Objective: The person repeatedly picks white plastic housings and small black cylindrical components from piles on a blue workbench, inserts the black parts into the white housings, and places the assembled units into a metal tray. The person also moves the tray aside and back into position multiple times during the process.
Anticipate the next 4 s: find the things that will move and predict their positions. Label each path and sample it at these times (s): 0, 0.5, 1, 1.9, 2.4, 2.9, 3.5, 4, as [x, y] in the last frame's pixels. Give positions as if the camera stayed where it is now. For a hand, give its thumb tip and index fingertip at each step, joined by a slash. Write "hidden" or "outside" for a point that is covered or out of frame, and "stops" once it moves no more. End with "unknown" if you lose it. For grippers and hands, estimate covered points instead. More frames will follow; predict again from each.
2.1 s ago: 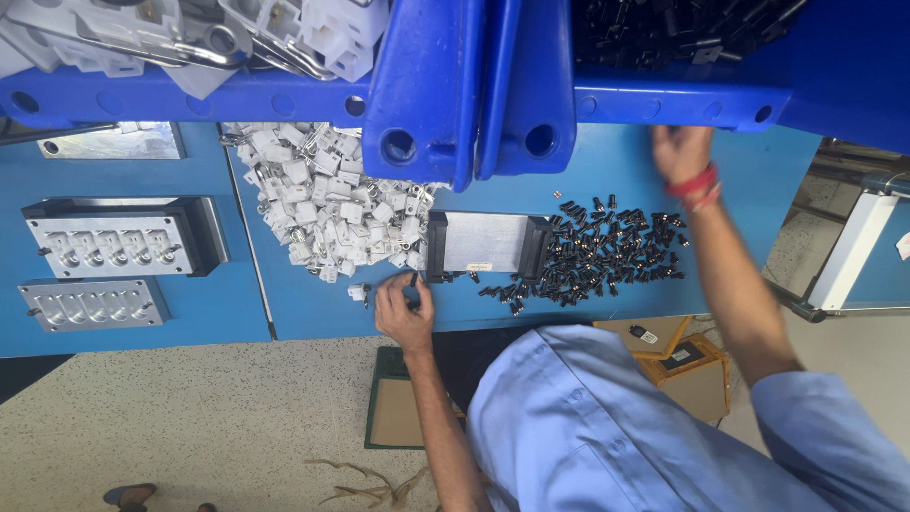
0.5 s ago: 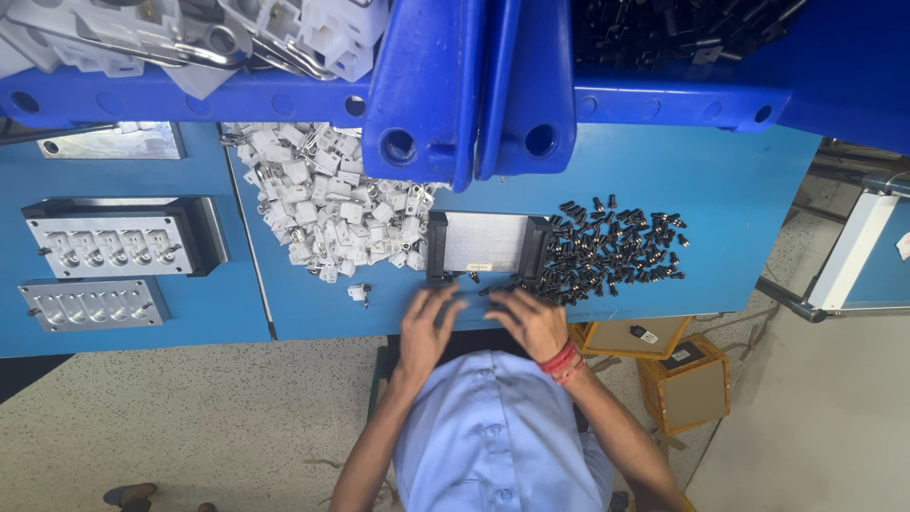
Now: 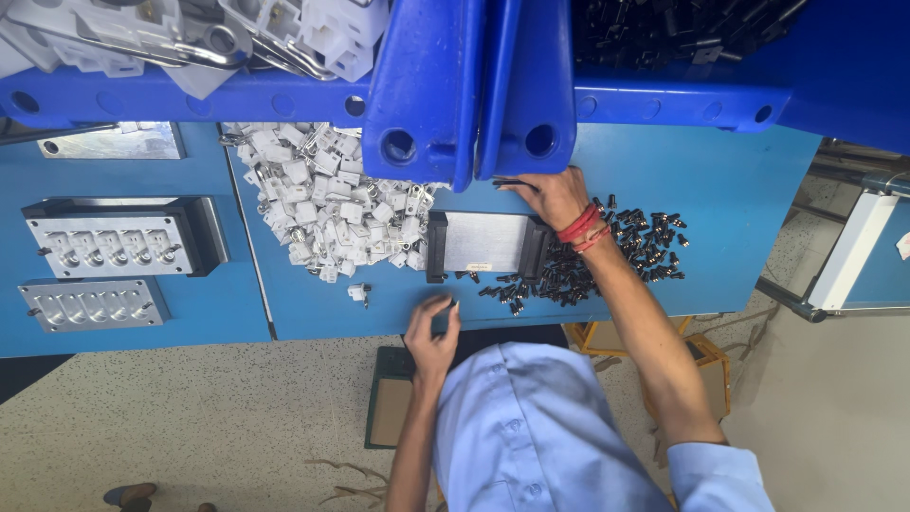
thin black hand tool: [515, 182] [514, 266] [513, 355] [495, 357] [485, 359] [498, 366] [592, 206] [609, 188]
left hand: [455, 307]/[447, 299] [482, 329]/[481, 313] [492, 341]/[486, 306] [461, 292]/[453, 291] [461, 333]/[461, 324] [477, 355]/[478, 349] [442, 296]/[448, 278] [428, 298]/[436, 280]
right hand: [507, 190]/[504, 176] [499, 336]/[493, 323] [503, 344]/[501, 332] [536, 139]/[550, 131] [488, 341]/[475, 337] [483, 363]/[482, 348] [572, 197]/[568, 188] [583, 183]/[584, 179]

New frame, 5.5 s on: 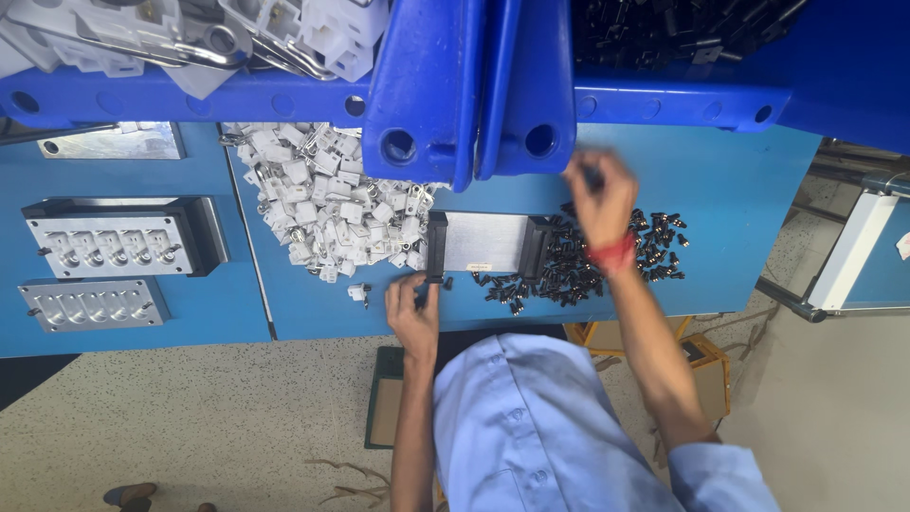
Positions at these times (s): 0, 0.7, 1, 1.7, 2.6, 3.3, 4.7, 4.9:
metal five-slot tray: [94, 304] [94, 304] [94, 304] [94, 304] [493, 268] [493, 257] stops
thin black hand tool: [591, 178] [556, 267] [452, 358] hidden [606, 325] [566, 308] [518, 323] [502, 328]
white plastic housing: [357, 293] [357, 293] [357, 293] [357, 293] [357, 293] [371, 297] [457, 255] [457, 255]
white plastic housing: hidden hidden hidden hidden hidden hidden [328, 263] [349, 281]
left hand: [436, 280]/[422, 275] [450, 325]/[447, 311] [425, 345]/[426, 334] [201, 340]/[99, 300] [534, 305]/[525, 238] [382, 307]/[367, 287] [381, 257]/[358, 243] [390, 274]/[368, 263]
right hand: [569, 170]/[571, 166] [525, 261]/[526, 253] [441, 357]/[438, 342] [354, 366]/[337, 339] [587, 314]/[586, 304] [547, 304]/[544, 294] [504, 324]/[499, 313] [492, 328]/[485, 317]

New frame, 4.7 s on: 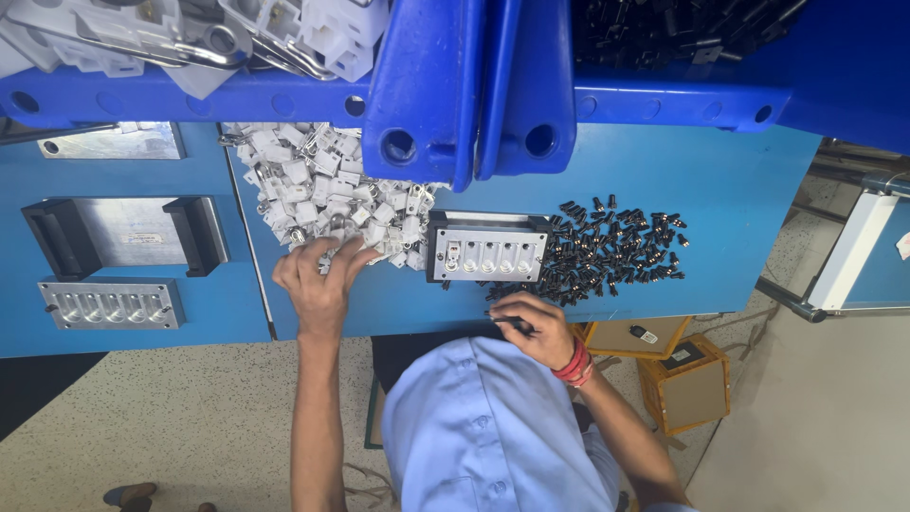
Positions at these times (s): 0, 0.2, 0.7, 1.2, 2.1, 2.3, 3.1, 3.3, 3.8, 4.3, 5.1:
thin black hand tool: [515, 323] [499, 328] [470, 349] [458, 339] [477, 339] [481, 339] [468, 338] [465, 338] [456, 337] hidden hidden
white plastic housing: [326, 263] [347, 281] [396, 320] [427, 334] [434, 320] [464, 326] [474, 255] stops
white plastic housing: hidden hidden [417, 287] [417, 287] [417, 287] [417, 287] [415, 288] [423, 301] [424, 333] [427, 331] [493, 255]
left hand: [378, 258]/[355, 243] [388, 274]/[366, 263] [402, 314]/[402, 307] [431, 345]/[435, 320] [449, 349]/[453, 309] [451, 358]/[449, 305] [420, 309]/[414, 290] [428, 307]/[427, 291] [427, 340]/[435, 317] [432, 340]/[441, 315] [412, 284]/[420, 259]
right hand: [501, 324]/[496, 313] [489, 328]/[482, 317] [456, 343]/[452, 334] [437, 336]/[442, 326] [469, 371]/[467, 351] [454, 336]/[467, 308] [448, 302]/[445, 290] [463, 326]/[453, 315] [462, 339]/[456, 329] [452, 375]/[446, 363] [491, 283]/[506, 257]

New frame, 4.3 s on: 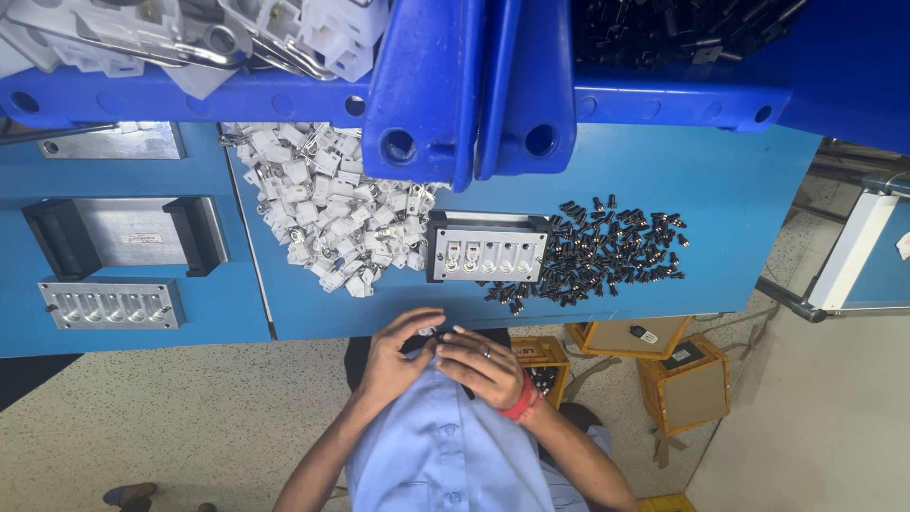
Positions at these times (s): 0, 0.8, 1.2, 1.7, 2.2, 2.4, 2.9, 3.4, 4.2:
thin black hand tool: hidden hidden hidden [475, 323] [497, 391] [481, 392] [521, 298] [512, 310] [456, 336]
white plastic housing: [425, 330] [491, 254] stops
white plastic housing: hidden hidden [421, 318] [438, 327] [440, 321] [437, 327] [504, 276] [509, 255] [509, 255]
left hand: [431, 339]/[439, 314] [411, 283]/[419, 258] [427, 321]/[420, 310] [443, 330]/[447, 307] [442, 329]/[449, 304] [439, 334]/[446, 310] [398, 300]/[415, 272] [396, 280]/[400, 269] [431, 338]/[442, 313]
right hand: [451, 373]/[444, 362] [489, 282]/[504, 256] [461, 288]/[475, 284] [443, 330]/[449, 317] [474, 380]/[466, 369] [463, 378]/[456, 368] [493, 288]/[510, 268] [493, 296]/[503, 285] [452, 349]/[445, 337]

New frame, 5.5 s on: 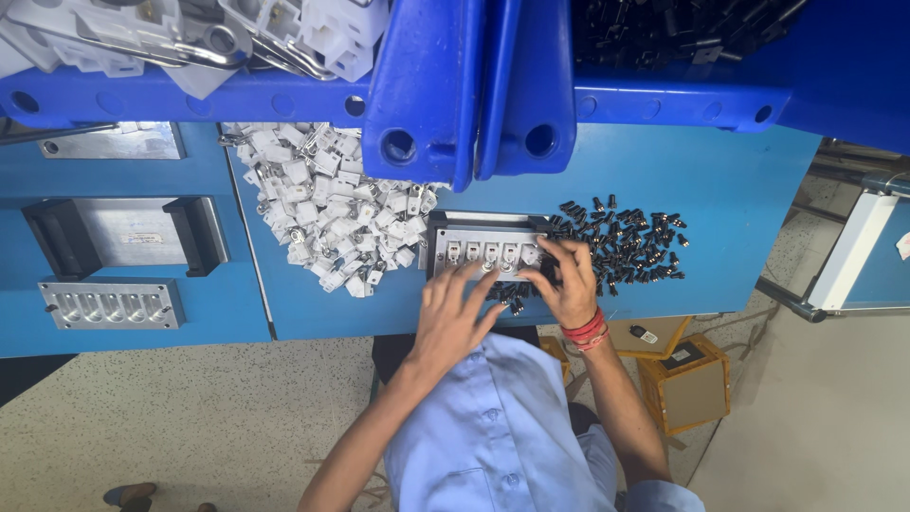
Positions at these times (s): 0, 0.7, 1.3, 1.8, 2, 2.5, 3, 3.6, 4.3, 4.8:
metal five-slot tray: [489, 256] [159, 293] [115, 249] stops
metal five-slot tray: [109, 304] [109, 304] [116, 307] [451, 359] [494, 263] stops
thin black hand tool: [550, 270] [533, 323] [449, 340] [610, 342] [647, 341] [516, 314] [509, 330] [499, 352] [579, 337] [515, 343]
white plastic housing: hidden hidden hidden hidden hidden hidden hidden [470, 318] [446, 314] [429, 311]
left hand: [499, 310]/[491, 273] [184, 316]/[153, 303] [176, 336]/[123, 286] [440, 378]/[435, 317] [526, 298]/[517, 229] [419, 299]/[401, 286] [413, 265]/[408, 251] [452, 329]/[462, 320] [507, 326]/[513, 318] [433, 318]/[445, 299]
right hand: [520, 276]/[543, 241] [506, 328]/[522, 294] [422, 331]/[434, 309] [597, 328]/[600, 317] [632, 325]/[636, 315] [502, 315]/[506, 298] [487, 301]/[486, 287] [474, 351]/[484, 342] [557, 329]/[561, 318] [498, 337]/[500, 327]

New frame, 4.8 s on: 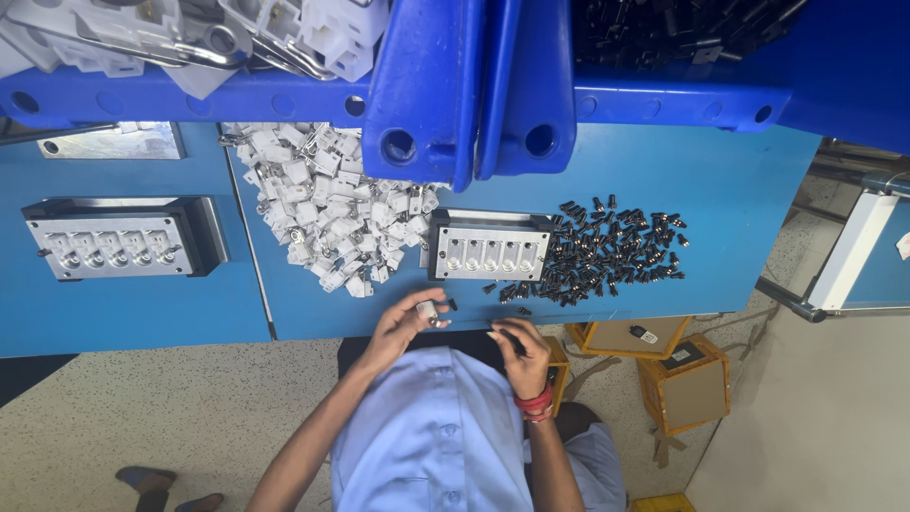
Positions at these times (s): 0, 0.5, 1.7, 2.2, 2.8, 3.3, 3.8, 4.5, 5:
thin black hand tool: [512, 341] [485, 352] hidden hidden hidden [446, 363] [484, 340] hidden hidden
white plastic housing: [427, 310] [453, 344] [475, 256] stops
white plastic housing: hidden hidden hidden [402, 286] [432, 339] [422, 328] [465, 330] [493, 255] [493, 255]
white plastic housing: hidden hidden hidden hidden hidden hidden hidden [385, 313] [437, 324]
left hand: [431, 316]/[442, 298] [458, 352]/[463, 326] [380, 289]/[379, 271] [419, 299]/[397, 281] [436, 348]/[438, 319] [427, 337]/[435, 313] [464, 358]/[465, 310] [382, 314]/[387, 296] [435, 330]/[444, 305]
right hand: [495, 335]/[498, 325] [464, 350]/[468, 339] [465, 276]/[480, 249] [452, 320]/[451, 304] [448, 351]/[445, 345] [458, 397]/[452, 385] [472, 349]/[479, 326] [489, 295]/[498, 279] [475, 343]/[472, 331]

